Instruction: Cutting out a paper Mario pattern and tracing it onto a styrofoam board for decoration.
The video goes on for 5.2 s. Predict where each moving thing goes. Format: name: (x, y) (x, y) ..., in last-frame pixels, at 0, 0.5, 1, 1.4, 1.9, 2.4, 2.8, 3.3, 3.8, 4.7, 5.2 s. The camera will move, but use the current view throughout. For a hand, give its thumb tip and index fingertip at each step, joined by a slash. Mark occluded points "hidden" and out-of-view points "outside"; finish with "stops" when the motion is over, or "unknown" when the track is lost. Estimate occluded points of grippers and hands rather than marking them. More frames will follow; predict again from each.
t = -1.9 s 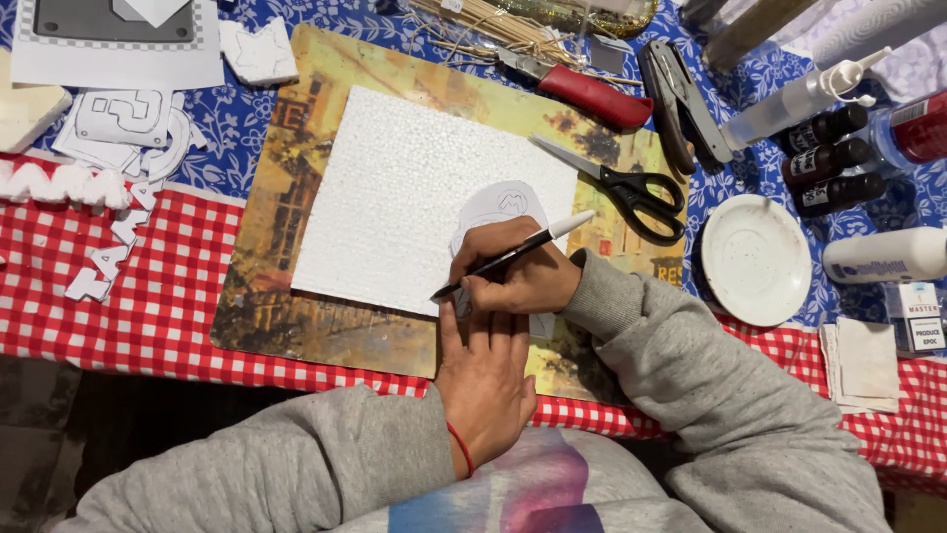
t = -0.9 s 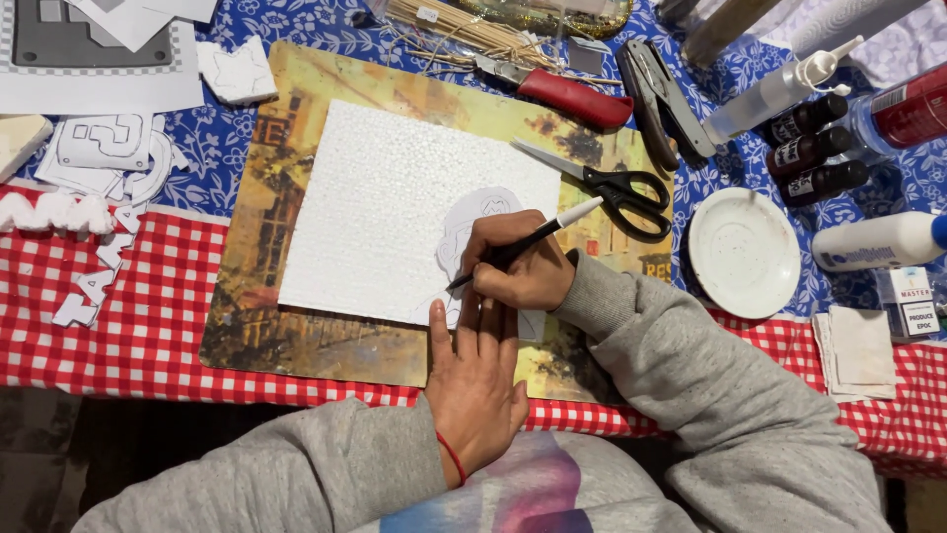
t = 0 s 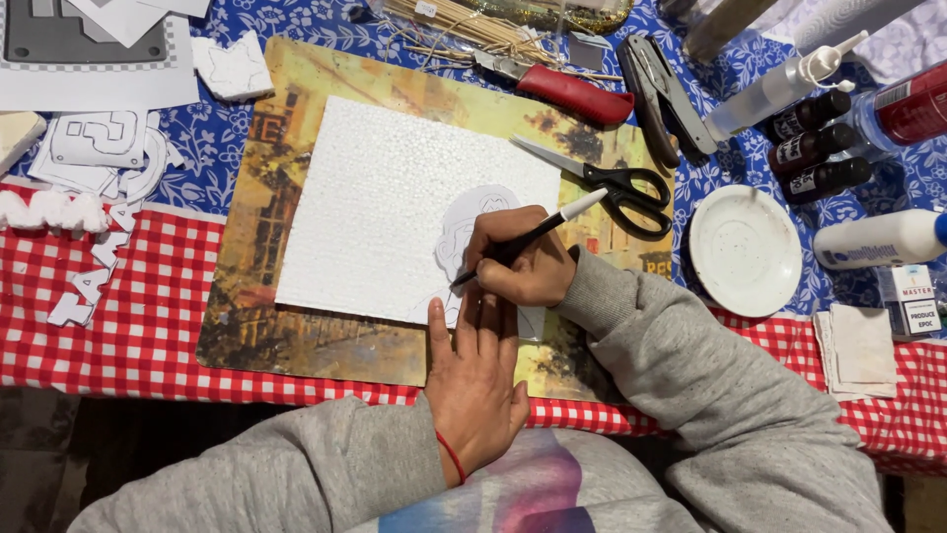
black pen with white cap: (528, 237) (537, 235) (673, 183) (839, 315) (720, 261) (652, 242) (651, 244) (659, 243) (557, 218) (541, 220) (540, 210)
paper Mario cutout: (476, 246) (476, 246) (508, 287) (421, 301) (158, 19) (225, 87) (436, 249) (455, 249) (329, 191) stops
left hand: (523, 390)/(494, 338) (522, 389)/(495, 333) (507, 380)/(518, 330) (428, 344)/(447, 314) (228, 136)/(226, 120) (277, 166)/(276, 166) (444, 345)/(454, 320) (466, 350)/(471, 327) (443, 307)/(441, 276) (437, 302)/(433, 278) (229, 95)/(223, 43)
right hand: (491, 267)/(480, 265) (494, 265)/(488, 265) (606, 151)/(589, 137) (761, 253)/(760, 234) (690, 291)/(688, 284) (646, 291)/(663, 290) (635, 290)/(652, 283) (629, 288)/(645, 290) (497, 237)/(489, 215) (480, 233)/(472, 227) (482, 226)/(474, 219)

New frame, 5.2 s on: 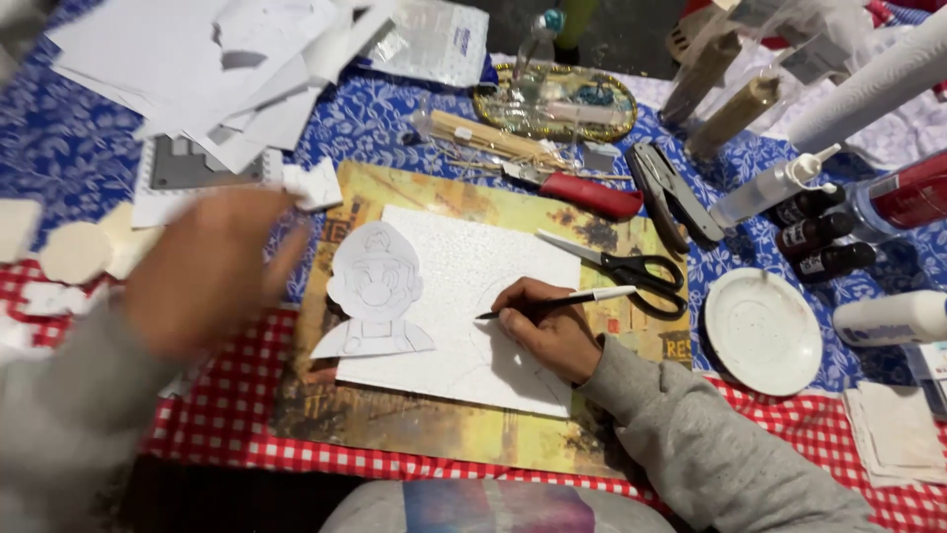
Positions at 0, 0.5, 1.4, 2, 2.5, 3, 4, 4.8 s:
bunch of loose white paper sheets: (207, 62) (218, 36) (215, 40) (242, 15) (241, 12) (222, 30) (214, 30) (217, 19)
left hand: (305, 233)/(303, 197) (287, 92)/(267, 47) (245, 120)/(234, 104) (191, 23)/(186, 18) outside (274, 69)/(298, 30) (264, 124)/(253, 52) (313, 78)/(291, 36)

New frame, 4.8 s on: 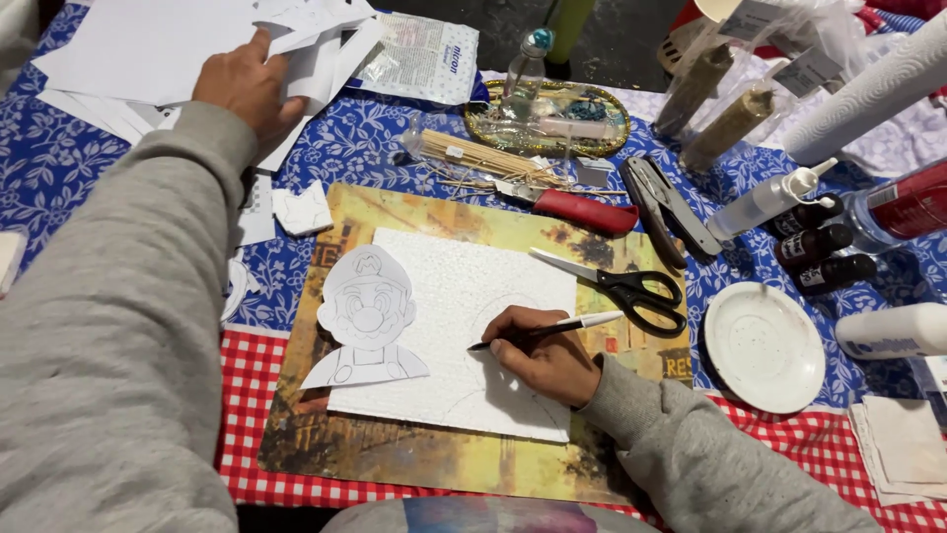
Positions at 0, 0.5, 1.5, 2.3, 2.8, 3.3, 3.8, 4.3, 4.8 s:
printed sheet with Mario and alphabet: (249, 99) (249, 99) hidden (238, 65) (237, 70) (291, 184) (297, 198) (285, 174) (267, 148)
bunch of loose white paper sheets: (200, 52) (198, 30) (173, 46) (98, 54) (138, 59) (186, 64) (186, 64) (186, 64) hidden
left hand: (300, 104)/(276, 64) outside/(203, 3) (244, 71)/(252, 59) (190, 8)/(194, 3) (258, 141)/(251, 135) (320, 281)/(318, 274) (321, 279)/(316, 278) (303, 220)/(291, 221) unknown

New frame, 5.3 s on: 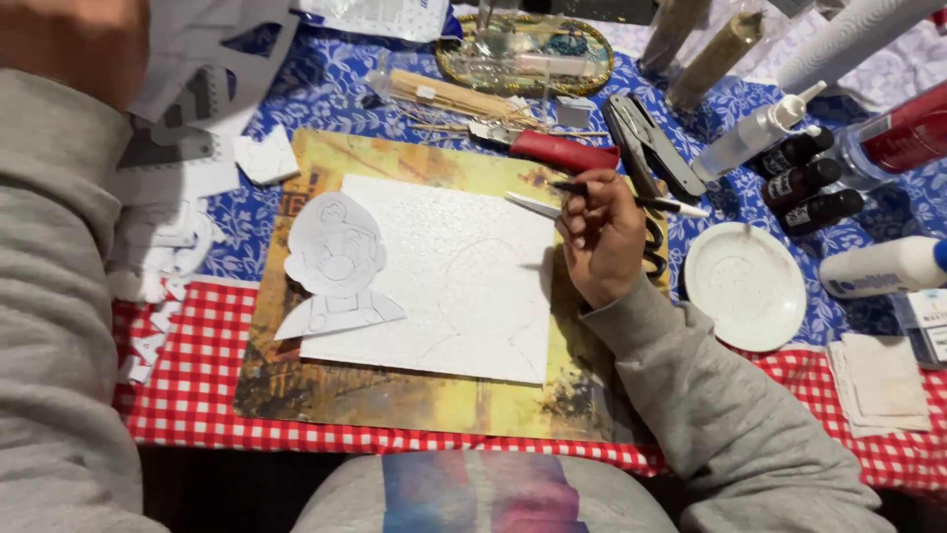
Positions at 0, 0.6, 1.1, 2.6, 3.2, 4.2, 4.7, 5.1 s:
black pen with white cap: (630, 198) (642, 227) (626, 261) (635, 240) (536, 297) (526, 301) stops
printed sheet with Mario and alphabet: (200, 37) (197, 52) (179, 74) stops
left hand: (100, 13)/(116, 36) (147, 98)/(151, 106) (492, 344)/(502, 313) (489, 387)/(490, 346) (450, 363)/(456, 337) stops
right hand: (599, 181)/(585, 181) (604, 220)/(592, 211) (560, 279)/(557, 270) (562, 247)/(559, 237) (469, 285)/(475, 285) (463, 287)/(468, 284) stops

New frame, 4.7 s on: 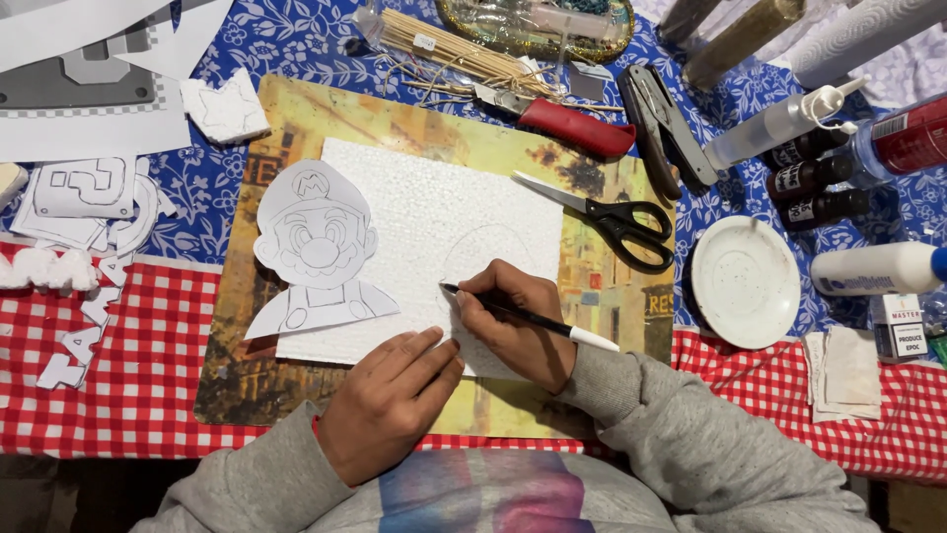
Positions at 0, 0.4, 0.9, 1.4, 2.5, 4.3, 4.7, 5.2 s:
black pen with white cap: (530, 317) (529, 315) (529, 316) (536, 316) (498, 129) stops
paper Mario cutout: (315, 250) (315, 250) (315, 250) (315, 250) (320, 210) hidden outside outside
white styrofoam board: (422, 259) (422, 259) (422, 259) (422, 259) (422, 259) (422, 259) (422, 259) (441, 254)
red utility knife: (562, 123) (562, 123) (562, 123) (562, 123) (562, 123) (562, 123) (562, 123) (576, 103)
left hand: (444, 386)/(454, 359) (443, 386)/(454, 361) (445, 384)/(453, 361) (444, 380)/(451, 360) (382, 343)/(372, 306) unknown
right hand: (462, 300)/(465, 294) (461, 304)/(464, 298) (459, 309)/(464, 304) (465, 316)/(472, 314) (544, 166)/(561, 141) (593, 227)/(602, 198) (601, 220)/(608, 191) (595, 140)/(592, 127)

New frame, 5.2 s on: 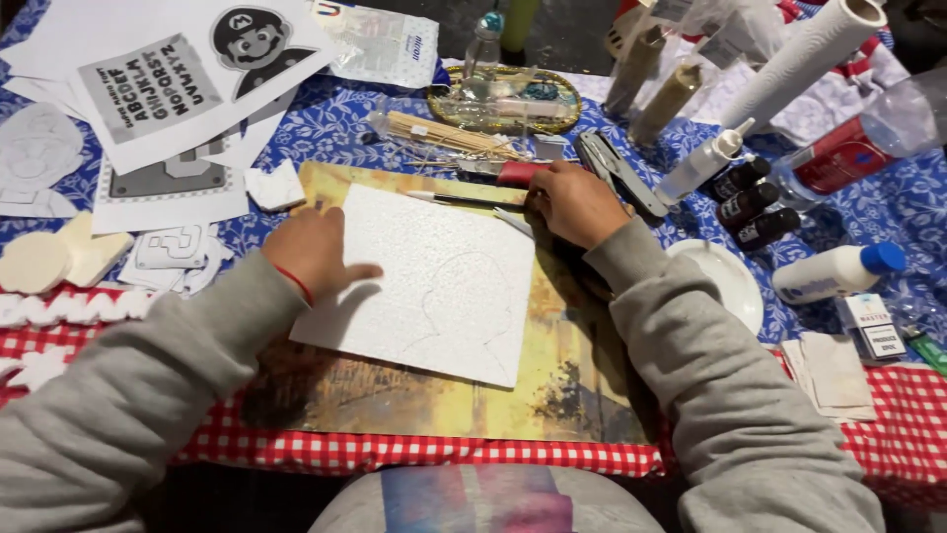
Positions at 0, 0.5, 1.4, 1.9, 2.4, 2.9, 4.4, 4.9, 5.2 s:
white styrofoam board: (417, 284) (430, 288) (496, 191) (456, 162) (455, 143) (442, 145) (393, 172) (432, 192) (428, 184)
red utility knife: (518, 173) (525, 180) (660, 205) (648, 236) (638, 253) (604, 280) (527, 320) stops
left hand: (372, 275)/(325, 233) (381, 293)/(338, 251) (378, 230)/(371, 174) (468, 315)/(495, 290) (436, 263)/(438, 234) (430, 264)/(434, 243) (438, 283)/(447, 271) (467, 303)/(463, 293) (463, 297)/(457, 276)
right hand: (541, 199)/(538, 190) (553, 187)/(533, 154) (600, 243)/(618, 229) (579, 272)/(599, 262) (636, 295)/(591, 271) (609, 317)/(565, 289) (521, 353)/(521, 329) (521, 350)/(518, 300) (524, 351)/(517, 298)

